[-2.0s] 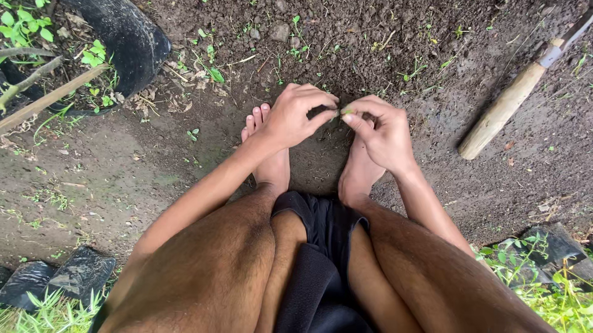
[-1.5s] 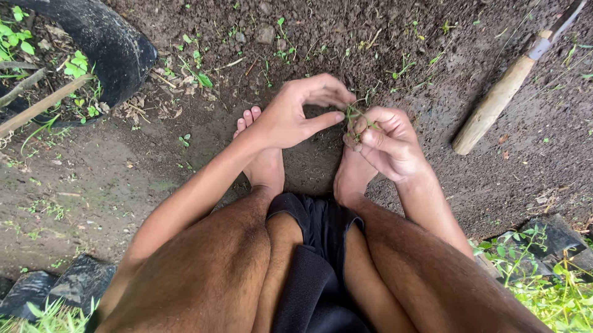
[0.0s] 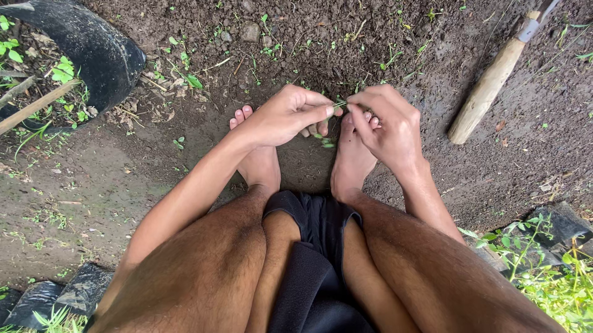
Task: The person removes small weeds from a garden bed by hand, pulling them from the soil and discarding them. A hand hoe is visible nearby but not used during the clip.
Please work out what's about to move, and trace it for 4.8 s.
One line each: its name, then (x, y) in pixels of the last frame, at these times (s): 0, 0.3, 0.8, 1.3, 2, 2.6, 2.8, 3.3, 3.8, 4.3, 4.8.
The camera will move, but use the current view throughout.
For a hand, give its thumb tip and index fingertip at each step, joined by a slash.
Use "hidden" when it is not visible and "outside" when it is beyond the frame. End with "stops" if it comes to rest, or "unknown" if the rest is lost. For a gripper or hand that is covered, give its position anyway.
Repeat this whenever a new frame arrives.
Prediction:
bunch of thin grassy weeds: (337, 106) (356, 93) (314, 105) (354, 81) (563, 105) hidden hidden hidden hidden hidden hidden
small weed sprigs with a green leaf: hidden hidden hidden hidden hidden hidden hidden hidden (355, 64) (354, 78) (322, 68)
left hand: (330, 109)/(340, 115) (316, 84)/(343, 98) (291, 57)/(345, 64) (332, 103)/(350, 96) (317, 114)/(324, 97) (304, 124)/(308, 94) (307, 116)/(312, 80) (310, 52)/(314, 48) (300, 19)/(306, 8) (338, 5)/(331, 2) (273, 38)/(276, 38)
right hand: (353, 106)/(354, 98) (371, 97)/(373, 91) (317, 117)/(318, 100) (352, 98)/(350, 97) (369, 116)/(373, 100) (362, 84)/(370, 71) (409, 56)/(412, 44) (352, 50)/(355, 43) (357, 67)/(359, 57) (345, 68)/(346, 59) (328, 72)/(328, 58)

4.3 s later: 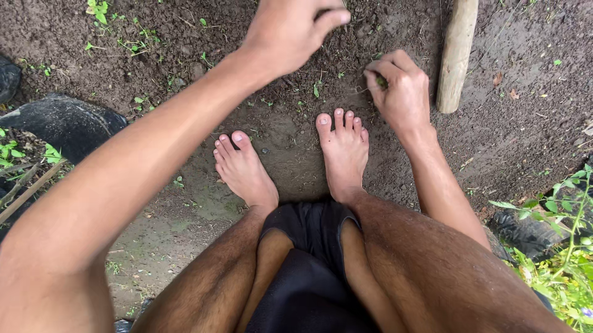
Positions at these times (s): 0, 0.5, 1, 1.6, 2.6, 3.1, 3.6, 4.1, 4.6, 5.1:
hand hoe with wooden handle: (462, 23) (462, 23) (462, 23) (462, 23) (462, 23) (462, 23) (462, 23) (393, 60) (421, 68) (378, 111)
small weed sprigs with a green leaf: (380, 81) (343, 82) (323, 86) (393, 72) (392, 81) (357, 87) hidden hidden hidden hidden
left hand: (346, 17)/(337, 16) (289, 72)/(291, 69) (277, 38)/(282, 42) (283, 39)/(290, 46) (294, 47)/(301, 53) (344, 98)/(357, 86) (320, 123)/(325, 96) (298, 107)/(299, 87) (260, 53)/(251, 33) (296, 110)/(318, 67)
right hand: (367, 74)/(367, 65) (351, 84)/(347, 71) (333, 91)/(326, 80) (407, 79)/(407, 64) (380, 91)/(383, 83) (350, 92)/(354, 80) unknown

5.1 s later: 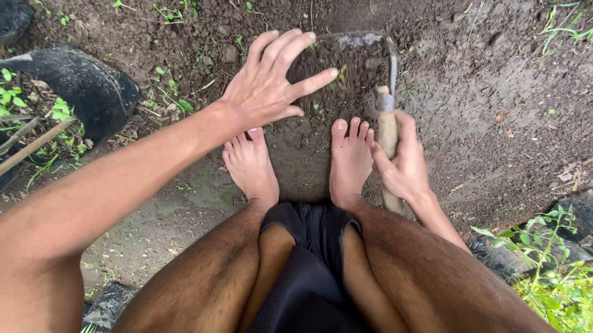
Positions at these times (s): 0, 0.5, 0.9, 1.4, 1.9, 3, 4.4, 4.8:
hand hoe with wooden handle: (388, 130) (435, 87) (463, 70) stops
small yellow-green weed sprigs: (342, 73) (342, 73) (342, 73) (351, 69) (366, 90) hidden hidden (370, 61)
left hand: (300, 114)/(334, 76) (307, 53)/(307, 2) (311, 79)/(312, 47) (320, 102)/(320, 88) (316, 78)/(315, 61) (305, 36)/(302, 30) (323, 21)/(322, 18) (356, 63)/(360, 51)
right hand: (375, 145)/(391, 114) (425, 98)/(470, 73) (331, 110)/(326, 93) (355, 80)/(355, 59) (367, 96)/(368, 80) (348, 44)/(333, 30) unknown

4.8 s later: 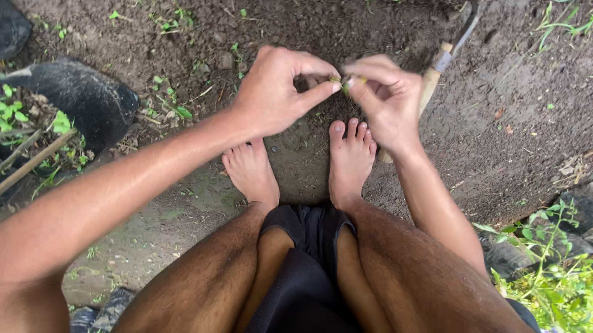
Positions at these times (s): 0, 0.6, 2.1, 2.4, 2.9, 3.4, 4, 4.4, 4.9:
hand hoe with wooden handle: (426, 87) (426, 87) (426, 87) (400, 64) outside outside outside outside outside
small yellow-green weed sprigs: (345, 83) (333, 98) hidden hidden hidden hidden hidden hidden hidden
left hand: (332, 86)/(336, 75) (325, 106)/(330, 90) (274, 99)/(269, 74) (215, 76)/(178, 55) (256, 89)/(235, 58) (269, 107)/(263, 97) (235, 136)/(229, 124) (234, 144)/(229, 132) (240, 142)/(235, 132)
right hand: (348, 81)/(346, 69) (343, 99)/(340, 89) unknown

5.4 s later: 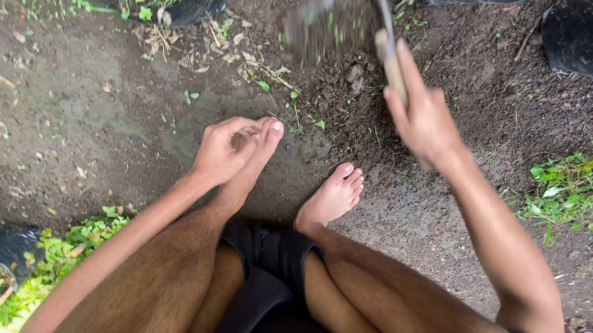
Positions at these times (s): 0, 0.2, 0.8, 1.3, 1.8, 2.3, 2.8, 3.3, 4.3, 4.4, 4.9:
hand hoe with wooden handle: (396, 78) (401, 156) (435, 176) stops
small broad-leaved weed seedlings: hidden hidden (378, 106) (378, 106) (364, 153) (347, 150) (504, 210) hidden hidden hidden hidden
small muddy weed clump: hidden hidden hidden hidden hidden hidden hidden hidden (313, 69) (317, 70) (346, 74)
left hand: (257, 136)/(261, 125) (262, 134)/(266, 123) (297, 91)/(313, 60) (318, 123)/(321, 101) (331, 108)/(342, 107) (334, 136)/(347, 137) (322, 137)/(334, 119) (365, 44)/(364, 19) (312, 86)/(324, 80) (318, 89)/(324, 84) (350, 92)/(349, 71)
right hand: (392, 93)/(408, 50) (391, 154)/(412, 121) (399, 165)/(438, 153) (355, 145)/(365, 135) (359, 158)/(364, 143) (339, 159)/(354, 139) (478, 211)/(478, 206) (391, 167)/(442, 168) unknown

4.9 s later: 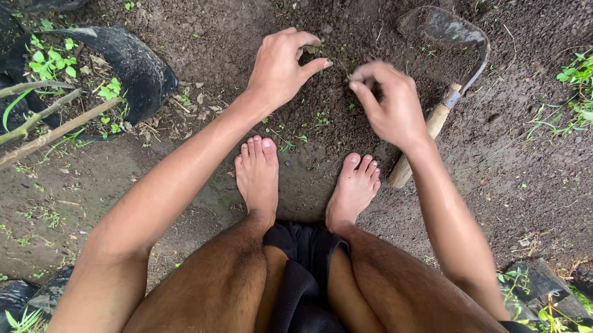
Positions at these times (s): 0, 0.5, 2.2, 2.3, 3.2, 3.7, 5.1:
small muddy weed clump: (313, 50) (339, 88) hidden hidden hidden hidden hidden
weed bunch with a pale stalk: hidden hidden (241, 71) (241, 71) (241, 71) (276, 101) (341, 102)
left hand: (325, 65)/(315, 45) (331, 87)/(338, 84) (288, 118)/(227, 77) (281, 103)/(206, 47) (301, 108)/(273, 88) (288, 102)/(280, 96) (351, 111)/(345, 97)
right hand: (354, 87)/(357, 81) (350, 98)/(353, 88) unknown

